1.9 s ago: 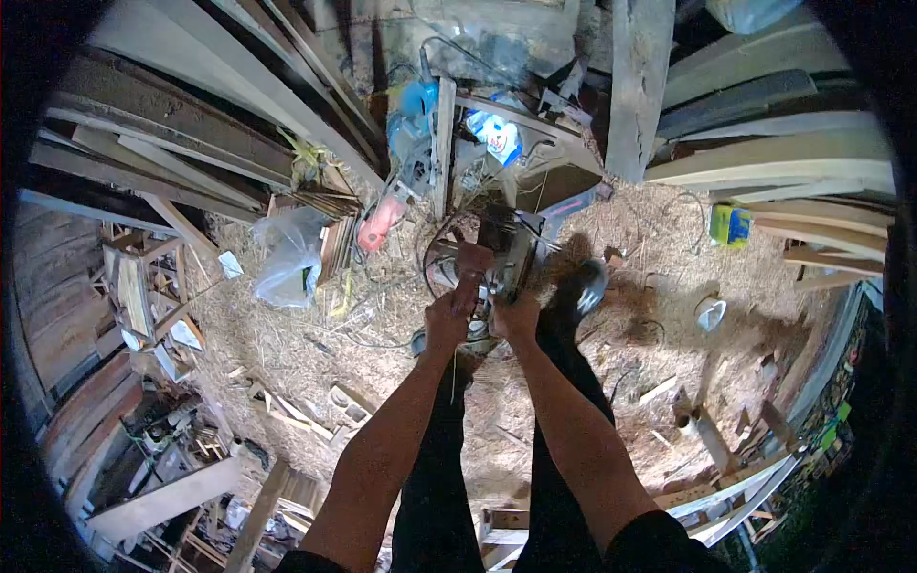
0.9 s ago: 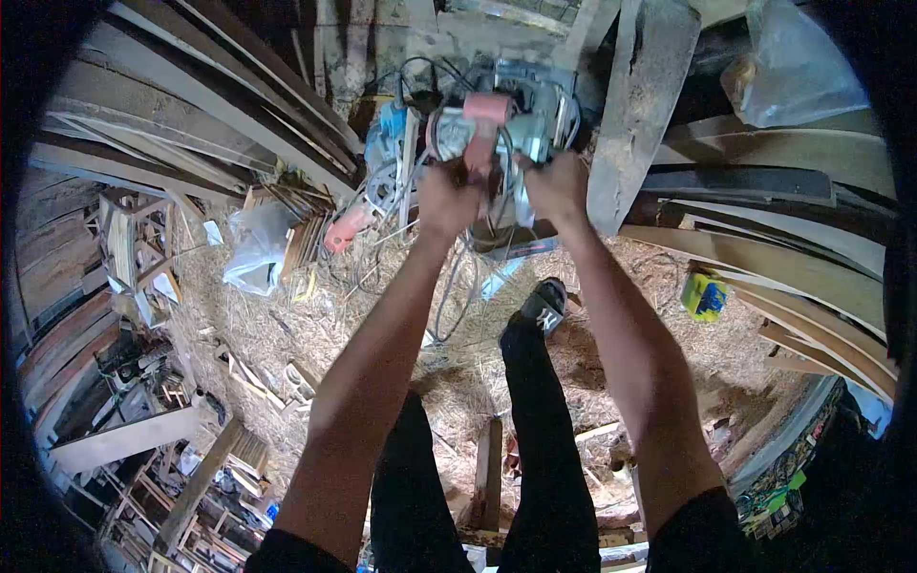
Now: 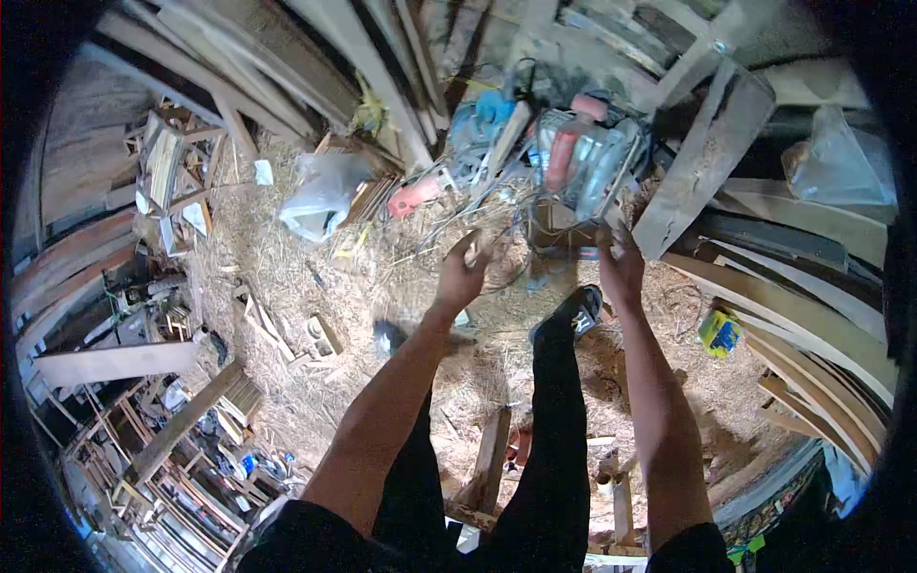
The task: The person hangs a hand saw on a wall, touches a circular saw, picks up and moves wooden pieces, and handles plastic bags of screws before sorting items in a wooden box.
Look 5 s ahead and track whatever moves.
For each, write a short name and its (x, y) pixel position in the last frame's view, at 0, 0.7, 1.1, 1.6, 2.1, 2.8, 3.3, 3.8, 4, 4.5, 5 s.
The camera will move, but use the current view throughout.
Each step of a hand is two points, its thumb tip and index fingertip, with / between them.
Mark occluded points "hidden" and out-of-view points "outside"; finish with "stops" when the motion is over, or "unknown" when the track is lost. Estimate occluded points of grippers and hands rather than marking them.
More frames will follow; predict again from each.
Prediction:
small wooden box with round recess: (324, 337) (324, 337) (324, 337) (324, 337) (319, 342) (261, 341) (164, 256) (137, 199) (134, 208) (134, 208) hidden
left hand: (493, 248)/(480, 230) (264, 393)/(259, 387) (266, 423)/(266, 421) (280, 391)/(285, 394) (331, 354)/(318, 361) (280, 351)/(268, 356) (186, 264)/(171, 262) (159, 203)/(145, 205) (173, 230)/(164, 235) (235, 332)/(232, 338) (261, 372)/(266, 379)
right hand: (599, 234)/(611, 224) (248, 309)/(233, 281) (217, 362)/(201, 345) (254, 356)/(241, 351) (312, 327)/(302, 337) (261, 320)/(257, 331) (178, 236)/(162, 237) (157, 175)/(140, 172) (157, 181)/(143, 174) (196, 276)/(184, 277) (234, 352)/(224, 360)

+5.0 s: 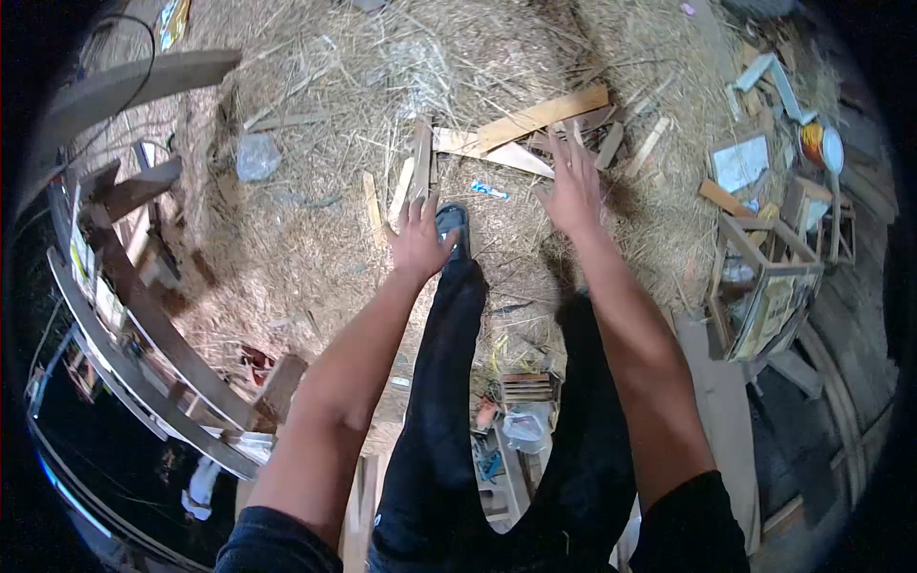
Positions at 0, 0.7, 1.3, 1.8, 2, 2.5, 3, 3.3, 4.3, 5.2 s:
bunch of scrap wood planks: (537, 122) (529, 125) (527, 126) (530, 136) (532, 141) (530, 167) (526, 173) (529, 179) (660, 164) (819, 159)
left hand: (453, 235)/(432, 198) (506, 152)/(494, 123) (492, 143)/(491, 120) (496, 149)/(495, 126) (497, 154)/(498, 127) (496, 176)/(499, 144) (497, 187)/(493, 164) (498, 187)/(500, 161) (747, 190)/(762, 174) (842, 231)/(853, 214)
right hand: (540, 188)/(556, 130) (573, 152)/(555, 108) (572, 144)/(555, 101) (566, 139)/(572, 117) (572, 147)/(576, 127) (564, 175)/(573, 153) (559, 182)/(572, 162) (566, 189)/(581, 175) (766, 246)/(770, 235) (827, 298)/(832, 293)

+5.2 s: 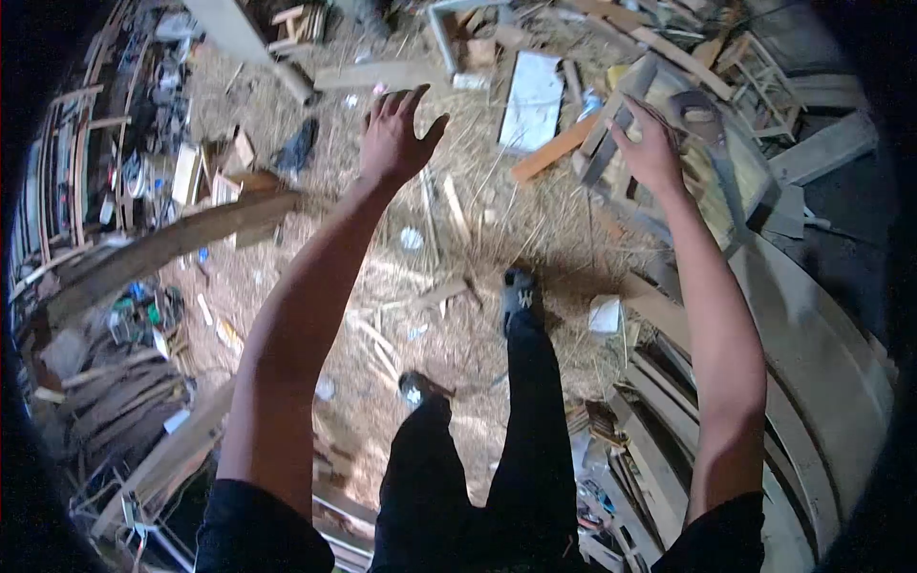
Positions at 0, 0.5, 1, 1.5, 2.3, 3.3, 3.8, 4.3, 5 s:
pale wooden slat: (346, 344) (346, 344) (346, 344) (367, 330) (372, 328) (377, 282) hidden hidden hidden
grey-brown wood offcut: (441, 292) (441, 292) (441, 292) (440, 294) (412, 272) (470, 255) hidden hidden hidden
left hand: (445, 120)/(426, 85) (337, 298)/(321, 285) (361, 362)/(350, 357) (387, 337)/(371, 337) (389, 336)/(386, 341) (376, 282)/(368, 272) unknown
right hand: (612, 122)/(626, 95) (458, 263)/(452, 225) (414, 323)/(405, 301) (435, 305)/(426, 292) (388, 286)/(394, 271) (437, 249)/(483, 225) unknown

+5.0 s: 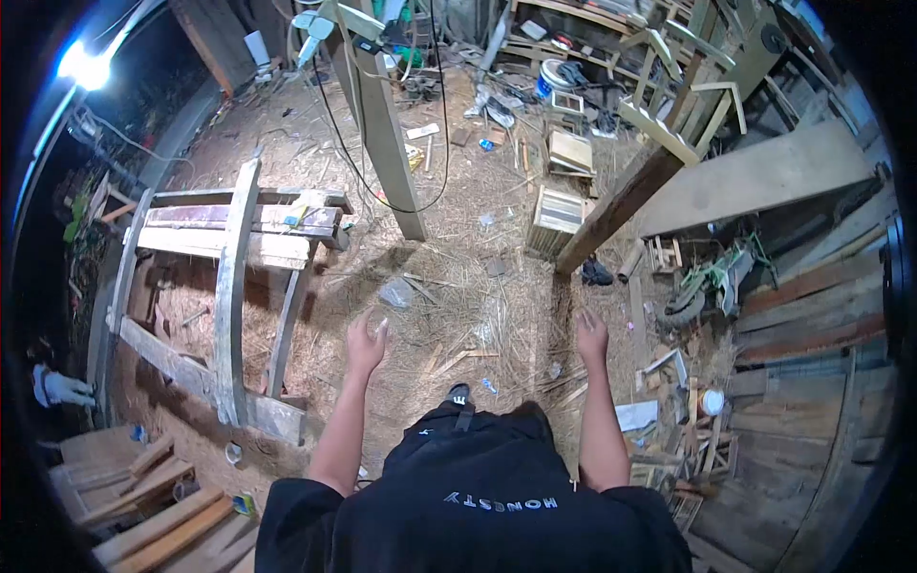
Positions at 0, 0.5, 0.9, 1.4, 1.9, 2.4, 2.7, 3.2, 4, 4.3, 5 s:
slatted wooden crate: (556, 222) (556, 222) (556, 222) (556, 222) (556, 222) (556, 222) (556, 222) (556, 222) (557, 222) (555, 225) (549, 169)
left hand: (385, 324)/(372, 310) (385, 300)/(373, 291) (447, 192)/(435, 180) (519, 117)/(508, 108) (538, 84)/(535, 80) (552, 83)/(552, 80) (566, 96)/(568, 94) (560, 174)/(563, 174) (557, 199)/(559, 197) (555, 198)/(554, 198) (531, 150)/(530, 153)
right hand: (579, 314)/(586, 307) (568, 283)/(578, 279) (563, 201)/(587, 191) (566, 122)/(584, 112) (590, 118)/(609, 122) (598, 121)/(618, 128) (600, 141)/(617, 153) (563, 204)/(576, 219) (563, 222)/(565, 245) (557, 232)/(555, 245) (562, 172)/(562, 173)

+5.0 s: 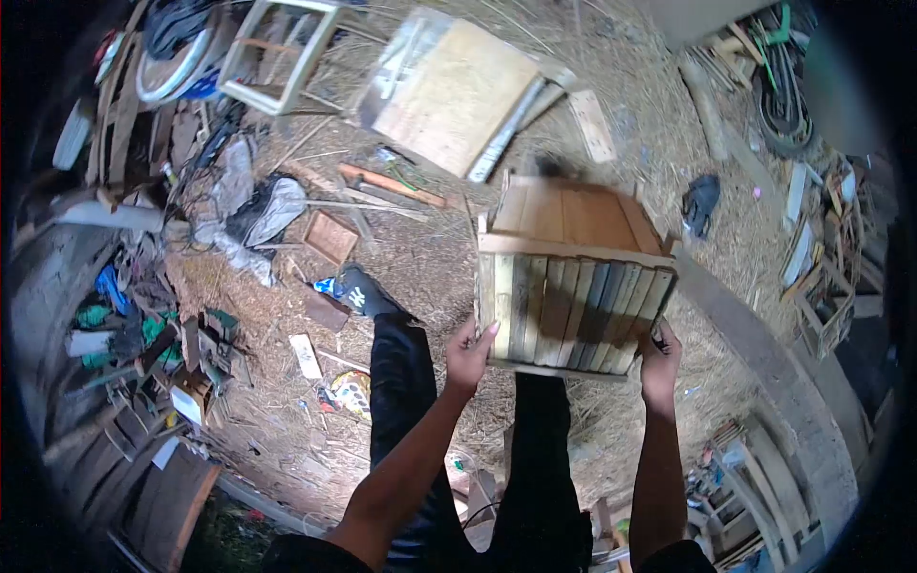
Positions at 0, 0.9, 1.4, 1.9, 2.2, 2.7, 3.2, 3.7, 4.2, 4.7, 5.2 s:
slatted wooden crate: (573, 294) (247, 274) (196, 168) (214, 168) stops
bunch of reddish and thin wood strips: (390, 188) (390, 188) (390, 188) (390, 188) (390, 188) (390, 188) (390, 188) (390, 188) (381, 187) (396, 211) (390, 219)
left hand: (496, 328)/(494, 315) (231, 332)/(248, 330) (187, 236)/(181, 230) (213, 252)/(213, 250) (262, 295)/(264, 291) (325, 281)/(327, 278) (366, 269)/(369, 273) (359, 211)/(353, 194) (359, 207)/(362, 184) (364, 204)/(369, 189) (356, 232)/(358, 215)
right hand: (643, 328)/(642, 324) (215, 254)/(237, 232) (200, 198)/(210, 160) (210, 201)/(217, 176) (290, 203)/(298, 177) (393, 221)/(396, 190) (415, 247)/(425, 214) (371, 207)/(372, 182) (393, 202)/(389, 182) (410, 228)/(411, 206) (402, 226)/(388, 202)

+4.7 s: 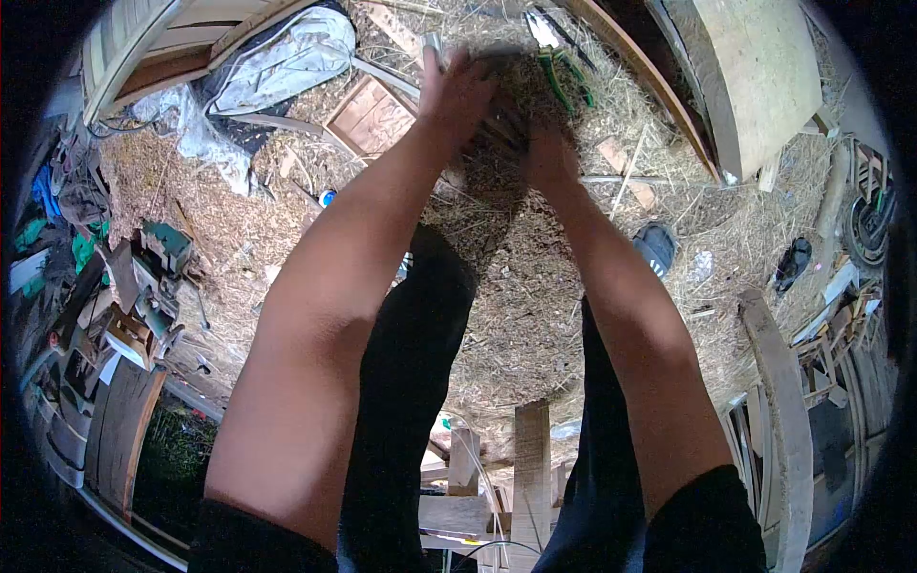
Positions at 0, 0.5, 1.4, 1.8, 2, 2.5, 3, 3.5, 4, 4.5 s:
bunch of reddish and thin wood strips: (504, 117) (517, 136) hidden outside stops
green-handled snips: (553, 60) (553, 60) (553, 60) (553, 60) (553, 60) (553, 60) (549, 41) (543, 43) (540, 57) (541, 73)
left hand: (474, 92)/(491, 70) (462, 143)/(474, 110) unknown
right hand: (525, 155)/(535, 122) (554, 165)/(557, 116) unknown

